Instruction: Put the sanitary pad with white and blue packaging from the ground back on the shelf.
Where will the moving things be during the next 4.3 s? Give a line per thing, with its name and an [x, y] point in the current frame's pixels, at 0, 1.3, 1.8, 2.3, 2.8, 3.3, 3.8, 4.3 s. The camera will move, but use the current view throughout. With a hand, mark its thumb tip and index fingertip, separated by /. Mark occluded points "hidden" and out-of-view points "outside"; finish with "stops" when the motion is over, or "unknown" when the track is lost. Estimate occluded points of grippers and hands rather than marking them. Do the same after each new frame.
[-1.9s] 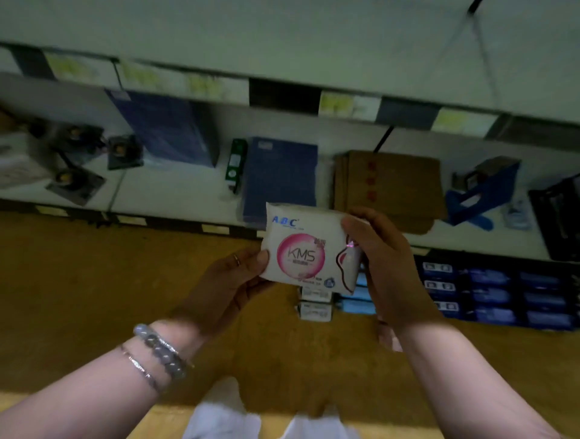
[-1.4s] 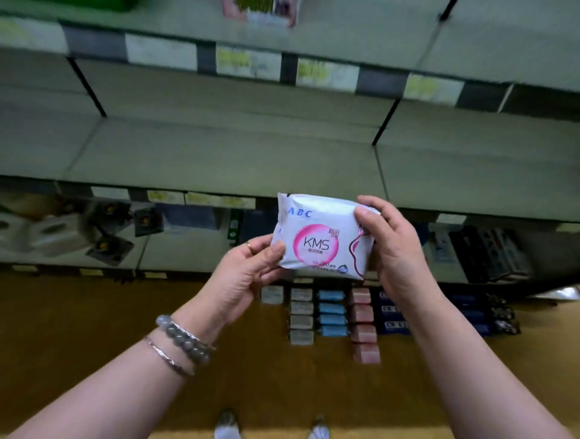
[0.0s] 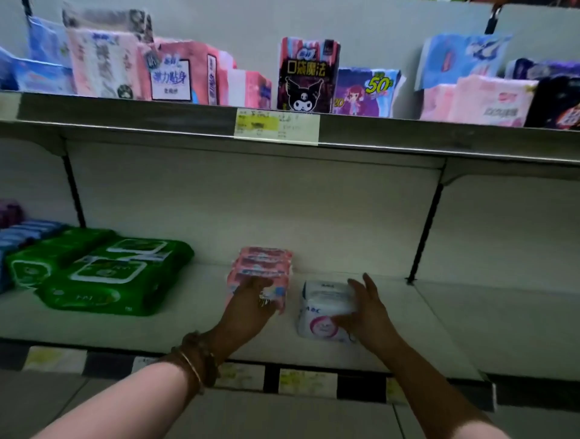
white KMS pad pack with pink circle: [326, 313] [312, 266] [318, 268] [318, 268] [318, 268] [318, 268] hidden hidden
left hand: [279, 303]/[274, 282] [282, 301]/[274, 259] [316, 309]/[304, 274] [338, 407]/[325, 379] outside outside outside outside
right hand: [333, 318]/[347, 280] [311, 270]/[308, 246] [341, 279]/[337, 265] [366, 362]/[355, 346] outside outside outside outside

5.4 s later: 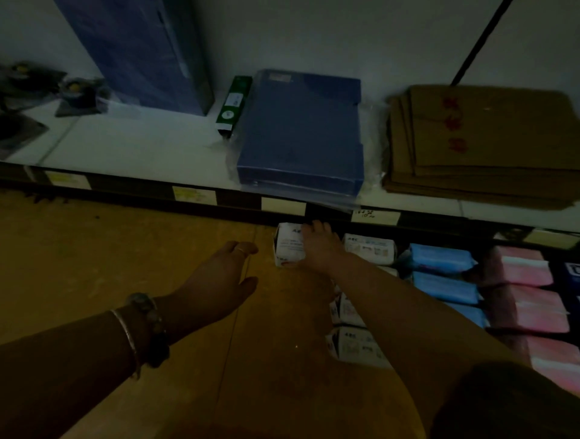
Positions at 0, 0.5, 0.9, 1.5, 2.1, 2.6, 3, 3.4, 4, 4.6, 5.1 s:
white KMS pad pack with pink circle: [295, 244] [298, 255] [298, 248] [332, 189] [278, 131] hidden hidden hidden hidden hidden hidden
left hand: [261, 271]/[261, 236] [258, 275]/[256, 239] [260, 279]/[249, 238] [292, 210]/[300, 198] [240, 125]/[246, 156] unknown
right hand: [285, 266]/[302, 222] [297, 266]/[305, 226] [302, 249]/[307, 217] [353, 160]/[344, 151] [320, 115]/[326, 95] unknown

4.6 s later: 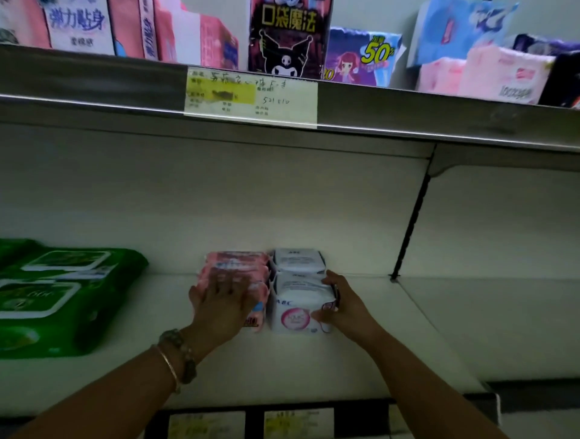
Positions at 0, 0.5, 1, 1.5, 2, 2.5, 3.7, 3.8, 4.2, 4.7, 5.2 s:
left hand: [255, 298]/[246, 274] [257, 289]/[244, 270] [350, 334]/[325, 295] outside outside outside outside outside outside outside outside
right hand: [313, 319]/[321, 284] [312, 312]/[321, 277] [373, 317]/[375, 289] outside outside outside outside outside outside outside outside

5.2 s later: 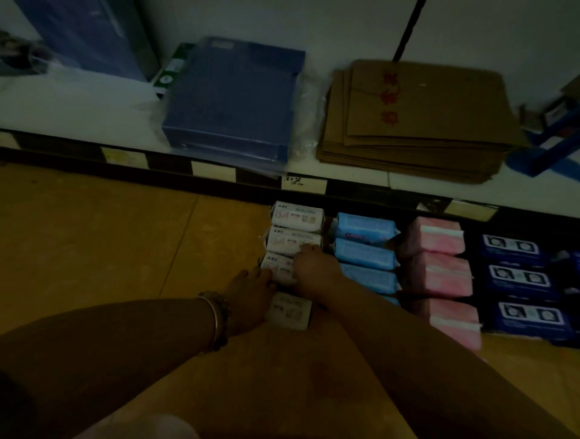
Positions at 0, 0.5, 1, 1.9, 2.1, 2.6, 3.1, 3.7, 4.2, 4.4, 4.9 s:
white and blue ABC pad pack: [287, 310] [281, 315] [286, 276] [296, 210] [287, 220] hidden hidden hidden hidden hidden hidden
white and blue ABC pad pack: [285, 271] [289, 269] [325, 215] [308, 135] [313, 126] hidden hidden hidden hidden hidden hidden
left hand: [269, 307]/[280, 273] [264, 321]/[278, 278] [265, 287]/[274, 238] [265, 216]/[276, 186] [253, 220]/[270, 193] unknown
right hand: [292, 276]/[296, 256] [291, 276]/[301, 253] [342, 213]/[342, 191] [320, 157]/[342, 124] [326, 163]/[362, 112] unknown

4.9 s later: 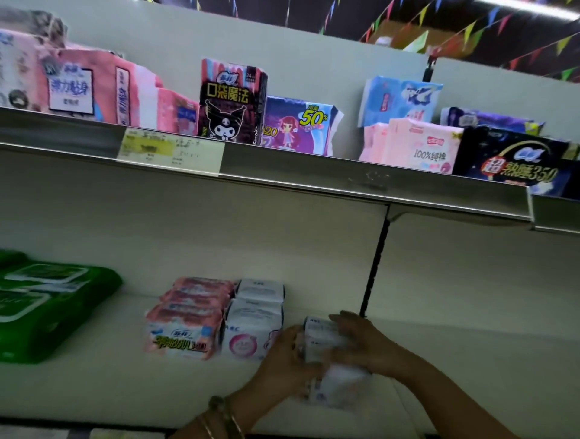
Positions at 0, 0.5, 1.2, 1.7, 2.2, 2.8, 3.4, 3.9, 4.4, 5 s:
white and blue ABC pad pack: [332, 371] [322, 348] [312, 322] [313, 323] [312, 324] [321, 333] stops
white and blue ABC pad pack: [324, 329] [323, 312] [311, 294] [312, 296] [311, 295] [317, 299] stops
left hand: [322, 357]/[315, 326] [293, 308]/[272, 295] [282, 309]/[271, 294] [279, 310]/[272, 291] [299, 326]/[284, 312] outside outside outside outside outside
right hand: [319, 369]/[324, 319] [322, 365]/[306, 309] [313, 337]/[297, 289] [312, 341]/[299, 289] [312, 328]/[312, 298] outside outside outside outside outside

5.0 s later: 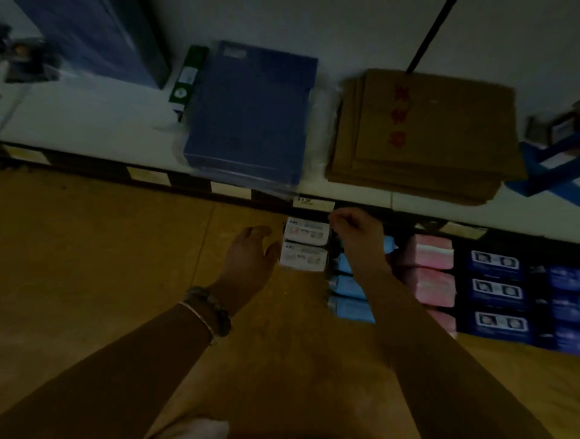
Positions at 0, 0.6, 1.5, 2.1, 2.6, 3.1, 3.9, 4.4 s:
white and blue ABC pad pack: [304, 257] [304, 257] [303, 264] [304, 266] [307, 302] hidden hidden hidden
white and blue ABC pad pack: [306, 232] [306, 232] [308, 229] [312, 222] [329, 245] hidden hidden hidden
left hand: [277, 238]/[268, 223] [276, 247]/[272, 221] [287, 270]/[285, 237] [286, 274]/[292, 240] [287, 318]/[290, 273] unknown
right hand: [334, 218]/[328, 215] [316, 218]/[314, 211] [318, 241]/[320, 217] [328, 225]/[328, 207] [347, 262]/[355, 228] unknown

